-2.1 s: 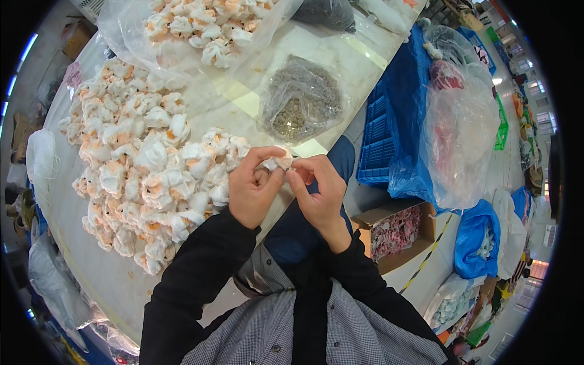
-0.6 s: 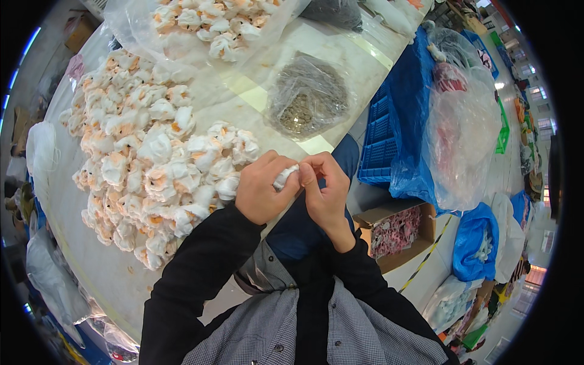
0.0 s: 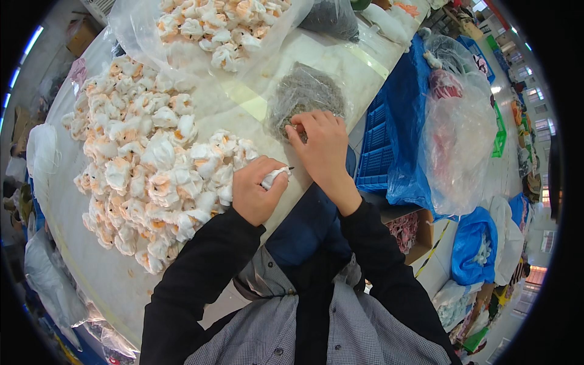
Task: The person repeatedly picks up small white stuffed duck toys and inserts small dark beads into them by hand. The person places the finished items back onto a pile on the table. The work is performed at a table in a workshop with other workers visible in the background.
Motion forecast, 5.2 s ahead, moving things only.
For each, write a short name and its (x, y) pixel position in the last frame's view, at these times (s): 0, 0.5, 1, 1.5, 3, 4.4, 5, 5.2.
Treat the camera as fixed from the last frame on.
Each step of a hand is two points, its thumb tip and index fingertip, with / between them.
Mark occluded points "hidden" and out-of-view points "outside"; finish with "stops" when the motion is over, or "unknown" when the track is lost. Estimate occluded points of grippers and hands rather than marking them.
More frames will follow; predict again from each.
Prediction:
small white stuffed duck toy: hidden hidden hidden hidden hidden (190, 108) (307, 177) (303, 177)
left hand: (281, 175)/(282, 171) (282, 178)/(282, 171) (281, 174)/(284, 171) (284, 175)/(284, 168) (289, 182)/(290, 175) (313, 188)/(310, 179) (298, 179)/(290, 149) (302, 185)/(296, 154)
right hand: (292, 127)/(297, 125) (287, 127)/(290, 123) (287, 127)/(290, 121) (289, 123)/(291, 121) (297, 177)/(301, 174) (197, 114)/(210, 106) (315, 172)/(312, 160) (312, 171)/(310, 164)

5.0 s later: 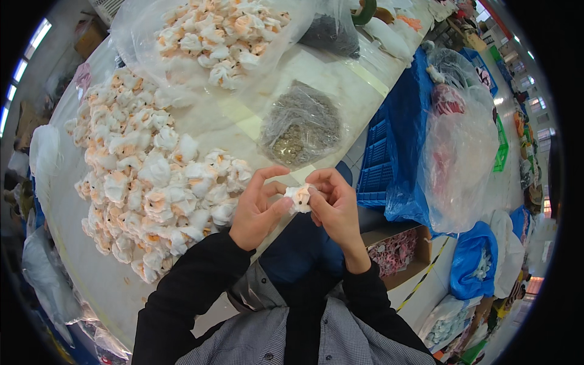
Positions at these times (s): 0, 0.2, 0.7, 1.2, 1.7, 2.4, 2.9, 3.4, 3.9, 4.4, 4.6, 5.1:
small white stuffed duck toy: (298, 198) (295, 198) (292, 197) (280, 209) (269, 202) (271, 200) (272, 199) (276, 201) stops
left hand: (289, 201)/(283, 169) (293, 206)/(289, 175) (288, 209)/(292, 193) (288, 209)/(291, 197) (277, 200)/(273, 195) (279, 196)/(275, 193) (280, 196)/(276, 192) (279, 197)/(278, 191) (281, 199)/(280, 192) stops
right hand: (307, 193)/(304, 181) (304, 192)/(303, 185) (305, 191)/(310, 189) (294, 198)/(299, 201) (288, 159)/(292, 158) (277, 151)/(280, 145) (284, 145)/(285, 141) (293, 184)/(284, 182) (290, 191)/(284, 187) (291, 197)/(294, 193) stops

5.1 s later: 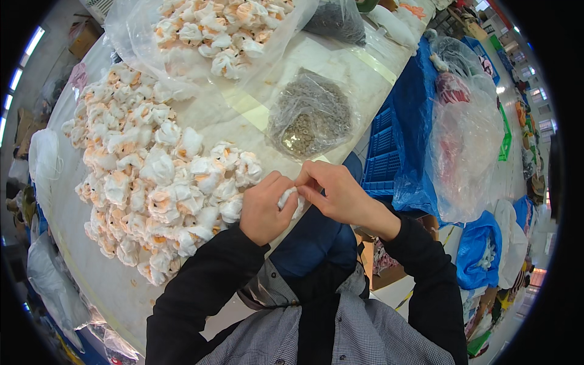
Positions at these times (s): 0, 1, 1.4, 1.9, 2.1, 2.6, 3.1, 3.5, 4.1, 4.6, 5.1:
small white stuffed duck toy: (288, 198) (284, 180) (284, 181) (284, 181) (283, 183) (289, 185) (290, 203) (280, 194) (280, 188) (279, 185) (277, 182)
left hand: (294, 196)/(293, 188) (289, 189)/(286, 169) (282, 190)/(282, 173) (283, 187)/(281, 173) (282, 188)/(280, 175) (294, 199)/(296, 182) (298, 205)/(298, 200) (287, 195)/(286, 189) (293, 188)/(290, 185) (289, 184)/(287, 183) (286, 181)/(284, 181)
right hand: (301, 191)/(307, 187) (306, 185)/(309, 181) (297, 192)/(305, 185) (300, 190)/(304, 188) (301, 192)/(301, 193) (302, 194)/(305, 193) (304, 195)/(306, 199) (309, 148)/(312, 143) (307, 138)/(308, 133) (303, 138)/(302, 131) (298, 133)/(297, 129)

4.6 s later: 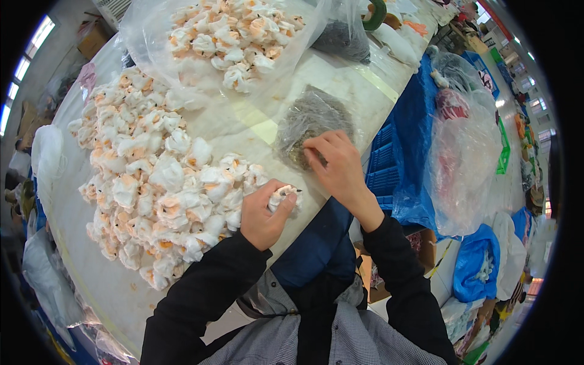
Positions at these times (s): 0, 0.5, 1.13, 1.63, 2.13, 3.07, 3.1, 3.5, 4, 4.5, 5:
small white stuffed duck toy: (284, 197) (282, 194) (280, 195) (283, 198) (285, 199) (292, 198) (290, 199) (230, 240) (114, 248) hidden hidden
small white stuffed duck toy: hidden hidden hidden hidden hidden hidden hidden hidden hidden (141, 249) (152, 244)
left hand: (293, 196)/(291, 195) (291, 193)/(288, 193) (288, 194)/(287, 196) (289, 197)/(289, 198) (293, 201)/(294, 195) (299, 203)/(294, 192) (298, 205)/(291, 194) (239, 243)/(228, 226) (122, 251)/(109, 242) (137, 253)/(131, 243) (153, 242)/(152, 239)
right hand: (308, 152)/(307, 146) (303, 147)/(302, 144) (301, 188)/(297, 186) (303, 194)/(302, 188) (304, 195)/(302, 191) (304, 191)/(306, 189) (303, 194)/(305, 192) (241, 229)/(246, 226) (261, 111)/(262, 109) (252, 232)/(267, 236) (257, 230)/(258, 227)

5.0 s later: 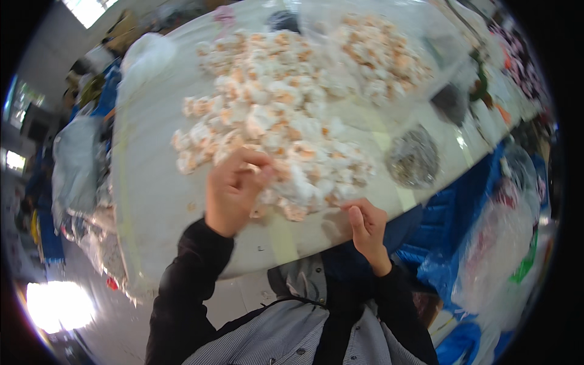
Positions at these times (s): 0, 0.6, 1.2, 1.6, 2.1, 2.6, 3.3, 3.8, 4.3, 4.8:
small white stuffed duck toy: (265, 173) (409, 211) (400, 209) (395, 211) (393, 194) (388, 207) (382, 211) (374, 201) stops
left hand: (267, 172)/(267, 169) (400, 212)/(407, 190) (399, 207)/(397, 200) (393, 219)/(403, 212) (388, 205)/(396, 196) (391, 212)/(399, 203) (387, 214)/(387, 209) (380, 199)/(376, 198) stops
right hand: (347, 209)/(345, 208) (411, 212)/(415, 205) (408, 203)/(407, 207) (405, 205)/(404, 209) (396, 210)/(406, 209) (398, 208)/(401, 209) (395, 206)/(395, 206) (405, 172)/(407, 170) (399, 161)/(402, 158) (402, 162)/(403, 162)

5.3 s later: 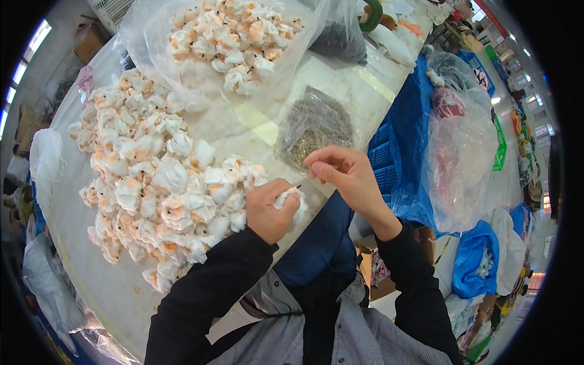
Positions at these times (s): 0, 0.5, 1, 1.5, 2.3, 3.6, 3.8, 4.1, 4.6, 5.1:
small white stuffed duck toy: (291, 200) (297, 207) (298, 208) (299, 208) (303, 215) (312, 208) (313, 208) (312, 206) (311, 208) (305, 215)
left hand: (294, 197)/(292, 197) (300, 203)/(299, 202) (302, 204)/(301, 201) (303, 203)/(300, 201) (308, 212)/(304, 208) (318, 207)/(311, 203) (319, 206)/(314, 200) (319, 204)/(314, 199) (317, 208)/(313, 198) (311, 212)/(308, 210)
right hand: (312, 166)/(307, 165) (312, 186)/(306, 188) (310, 196)/(308, 190) (311, 198)/(312, 191) (316, 208)/(320, 203) (321, 202)/(322, 200) (322, 201)/(324, 198) (321, 201)/(325, 198) (324, 204)/(328, 201) (320, 208)/(324, 205)

